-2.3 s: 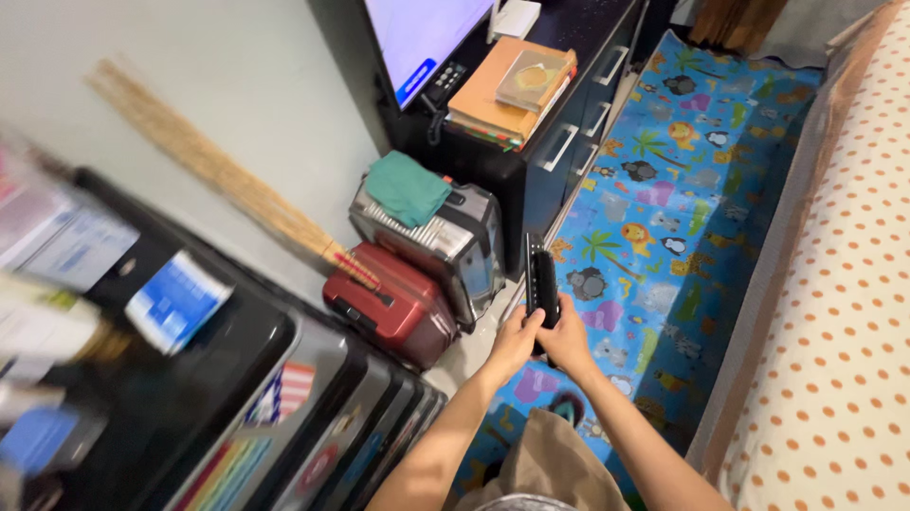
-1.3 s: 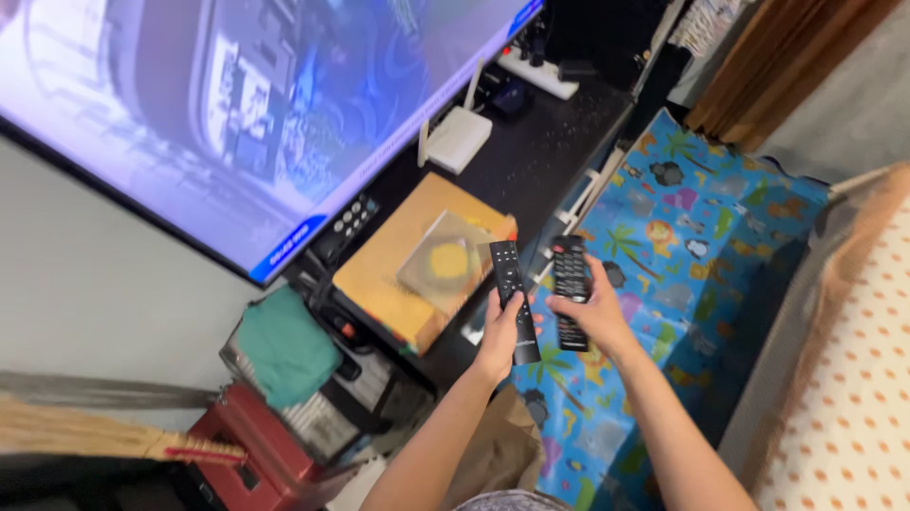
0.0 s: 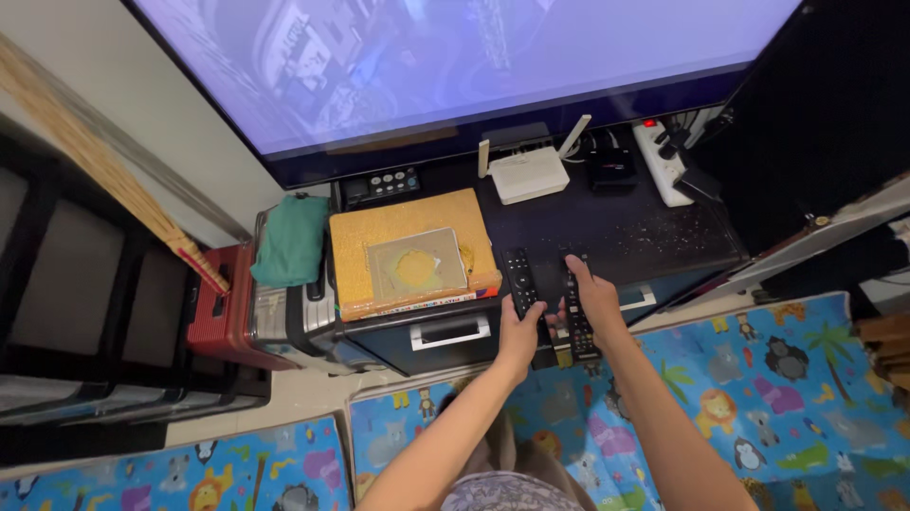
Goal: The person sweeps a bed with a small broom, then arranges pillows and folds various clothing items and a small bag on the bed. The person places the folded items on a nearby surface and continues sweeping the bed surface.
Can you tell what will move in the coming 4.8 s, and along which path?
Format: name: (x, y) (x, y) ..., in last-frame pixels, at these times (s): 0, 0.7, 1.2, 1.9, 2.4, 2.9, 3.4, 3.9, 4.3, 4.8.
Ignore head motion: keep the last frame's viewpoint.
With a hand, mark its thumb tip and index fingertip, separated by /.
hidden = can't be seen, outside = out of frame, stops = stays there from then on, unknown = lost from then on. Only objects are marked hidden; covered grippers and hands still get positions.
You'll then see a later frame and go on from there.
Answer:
slim black remote control: (525, 295) (475, 215) (487, 236) hidden hidden hidden hidden hidden hidden hidden
black remote control with red button: (580, 312) (503, 224) hidden hidden hidden hidden hidden hidden hidden hidden
small straw stick broom: (97, 163) (97, 163) (97, 163) (97, 163) (97, 163) (97, 163) (97, 163) (97, 163) (348, 179) (109, 227)
left hand: (541, 306)/(531, 296) (485, 235)/(465, 214) (546, 246)/(526, 223) outside outside outside outside (206, 352)/(193, 350) (244, 311)/(235, 306) (207, 392)/(144, 375)
right hand: (572, 259)/(565, 291) (504, 224)/(519, 216) (539, 253)/(551, 240) outside outside outside outside (284, 267)/(281, 254) (342, 215)/(341, 206) (147, 306)/(125, 310)

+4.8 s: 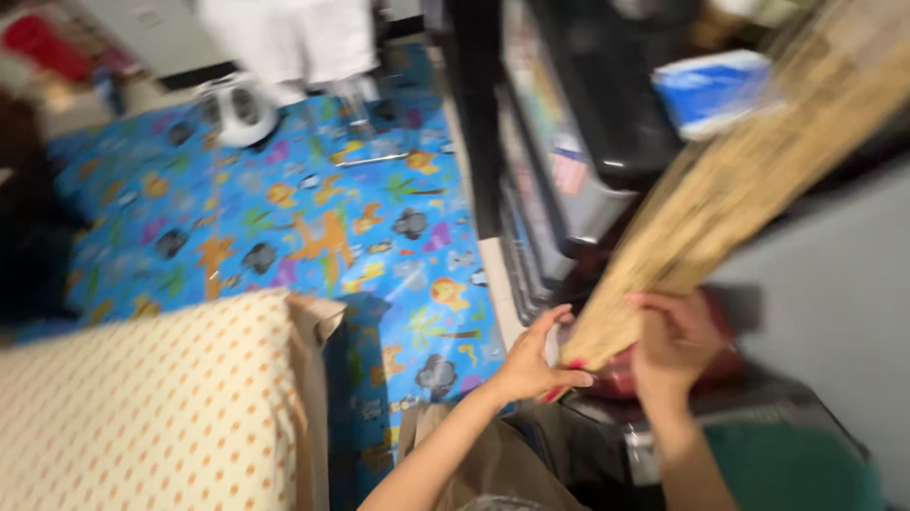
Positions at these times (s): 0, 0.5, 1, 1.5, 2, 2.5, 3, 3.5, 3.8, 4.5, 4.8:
small straw stick broom: (704, 220) (254, 253) (29, 420) (108, 488) outside outside outside outside outside outside outside
left hand: (582, 379)/(566, 311) (340, 337)/(349, 340) (182, 378)/(198, 374) (176, 426)/(187, 426) (132, 489)/(141, 489) outside outside outside outside outside outside
right hand: (648, 312)/(636, 301) (328, 373)/(330, 315) (265, 391)/(261, 373) (226, 396)/(219, 383) (135, 427)/(132, 419) outside outside outside outside outside outside

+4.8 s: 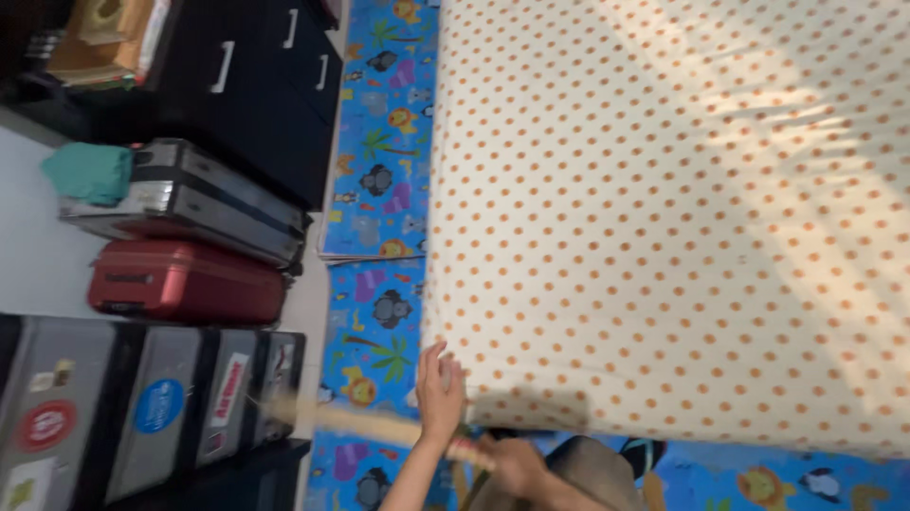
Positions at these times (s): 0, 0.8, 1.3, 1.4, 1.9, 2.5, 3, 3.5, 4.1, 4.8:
small straw stick broom: (373, 424) (410, 367) (693, 226) (528, 276) (837, 229) (640, 257) (453, 299) (554, 269) (640, 274) (565, 231)
left hand: (455, 361)/(445, 340) (453, 354)/(443, 331) (443, 353)/(428, 333) (441, 353)/(426, 334) (441, 342)/(429, 320) (415, 378)/(407, 354) (405, 369)/(400, 348) (397, 381)/(393, 359) (423, 353)/(425, 332) (419, 281)/(424, 261)
right hand: (483, 459)/(480, 447) (519, 414)/(523, 410) (631, 372)/(637, 355) (579, 399)/(576, 377) (681, 323)/(697, 324) (623, 364)/(644, 349) (535, 393)/(534, 380) (581, 398)/(594, 369) (579, 410)/(599, 409) (530, 353)/(557, 344)

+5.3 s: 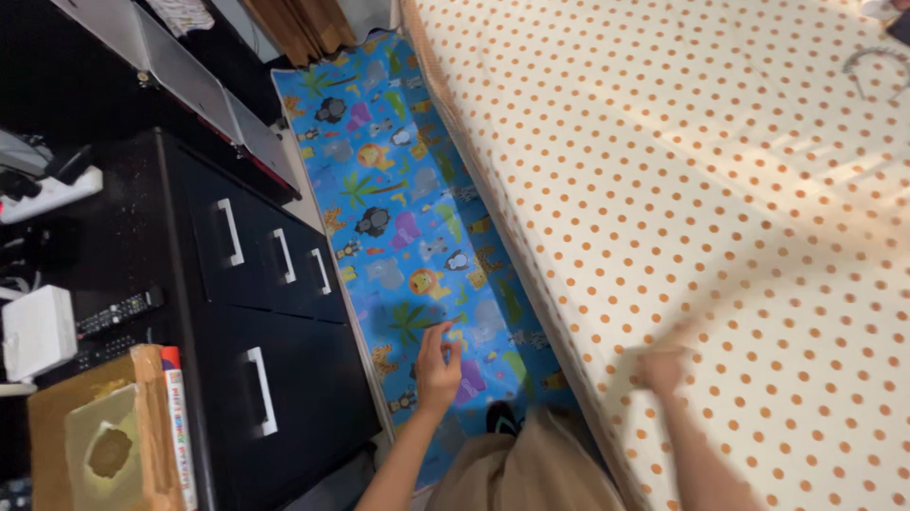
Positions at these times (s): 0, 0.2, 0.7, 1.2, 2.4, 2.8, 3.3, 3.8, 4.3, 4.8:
small straw stick broom: (761, 277) (439, 248) (585, 122) (592, 55) outside outside outside outside outside outside
left hand: (458, 343)/(450, 326) (435, 320)/(426, 304) (385, 241)/(379, 226) (364, 182)/(358, 168) (331, 31)/(332, 26) (339, 26)/(341, 20) outside outside outside outside
right hand: (627, 359)/(647, 343) (536, 330)/(540, 307) (549, 264)/(557, 267) (548, 187)/(555, 196) (465, 69)/(467, 84) (445, 73)/(459, 57) (493, 37)/(508, 34) outside/(528, 2) outside (499, 5)/(500, 18)

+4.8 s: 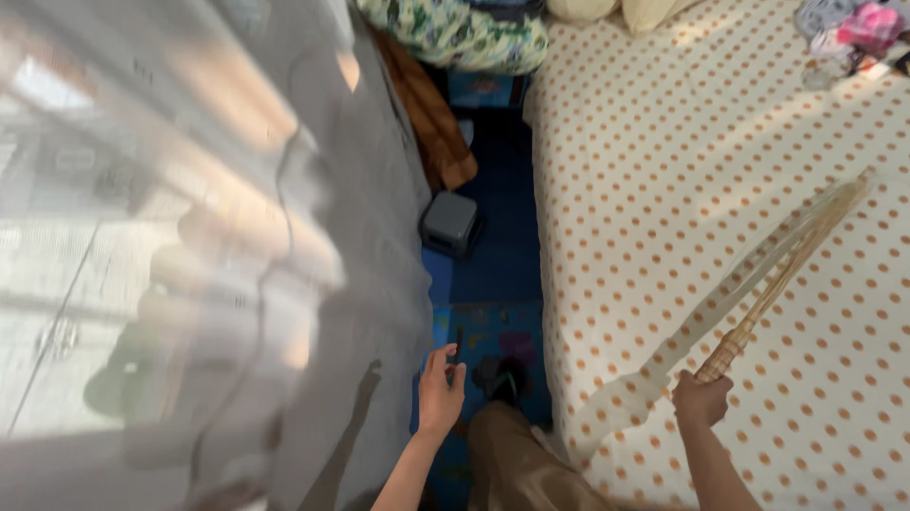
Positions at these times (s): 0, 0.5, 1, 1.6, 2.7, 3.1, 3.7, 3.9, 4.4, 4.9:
small straw stick broom: (782, 281) (765, 119) (744, 105) (692, 119) (702, 84) (702, 84) (722, 158) (753, 129) (739, 236) (714, 258)
cream rectangular pillow: (657, 13) (657, 13) (657, 13) (657, 13) outside outside (723, 92) (652, 83) (634, 90) (760, 85)
left hand: (462, 365)/(454, 347) (477, 225)/(472, 208) (475, 174)/(474, 159) (526, 87)/(528, 70) outside outside outside outside outside outside
right hand: (682, 368)/(717, 377) (655, 243)/(693, 247) (643, 220)/(680, 227) (608, 240)/(634, 255) (596, 107)/(603, 114) (601, 199)/(633, 214) (601, 289)/(606, 312) (626, 272)/(633, 295) (602, 321)/(606, 349) (568, 358)/(569, 383)

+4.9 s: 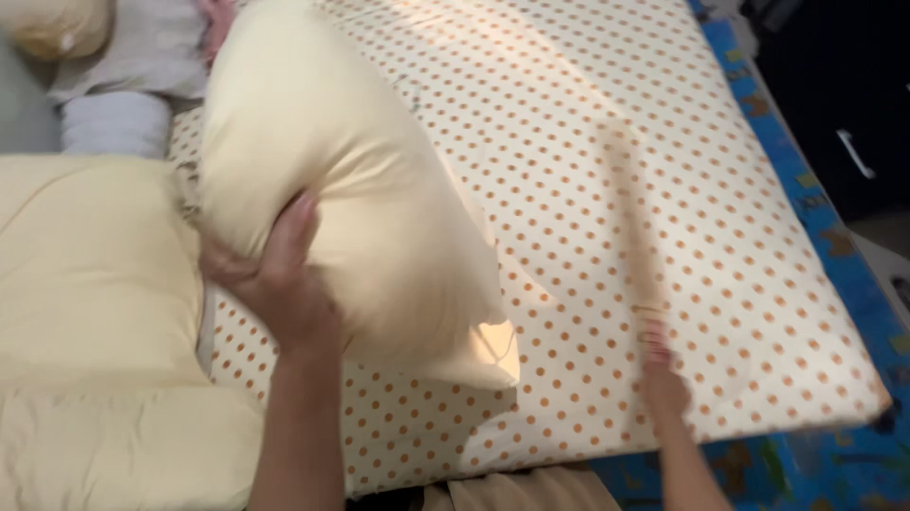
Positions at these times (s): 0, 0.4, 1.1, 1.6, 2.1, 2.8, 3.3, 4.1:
small straw stick broom: (636, 248) (862, 153) (813, 261) (648, 192) outside (712, 253) (784, 124) (385, 206)
cream rectangular pillow: (355, 199) (506, 148) (484, 272) (429, 257) (510, 134) (592, 235) (593, 229) (587, 225)
left hand: (304, 195)/(254, 165) (394, 164)/(367, 149) (366, 339)/(342, 371) (301, 298)/(286, 290) (474, 90)/(452, 52) (495, 311)/(474, 314) (509, 329)/(493, 340) (333, 367)/(302, 371)
right hand: (647, 362)/(667, 358) (767, 307)/(811, 296) (777, 304)/(793, 312) (702, 299)/(713, 301) (839, 289)/(878, 303) (688, 384)/(722, 371) (653, 309)/(686, 289) (446, 325)/(455, 300)

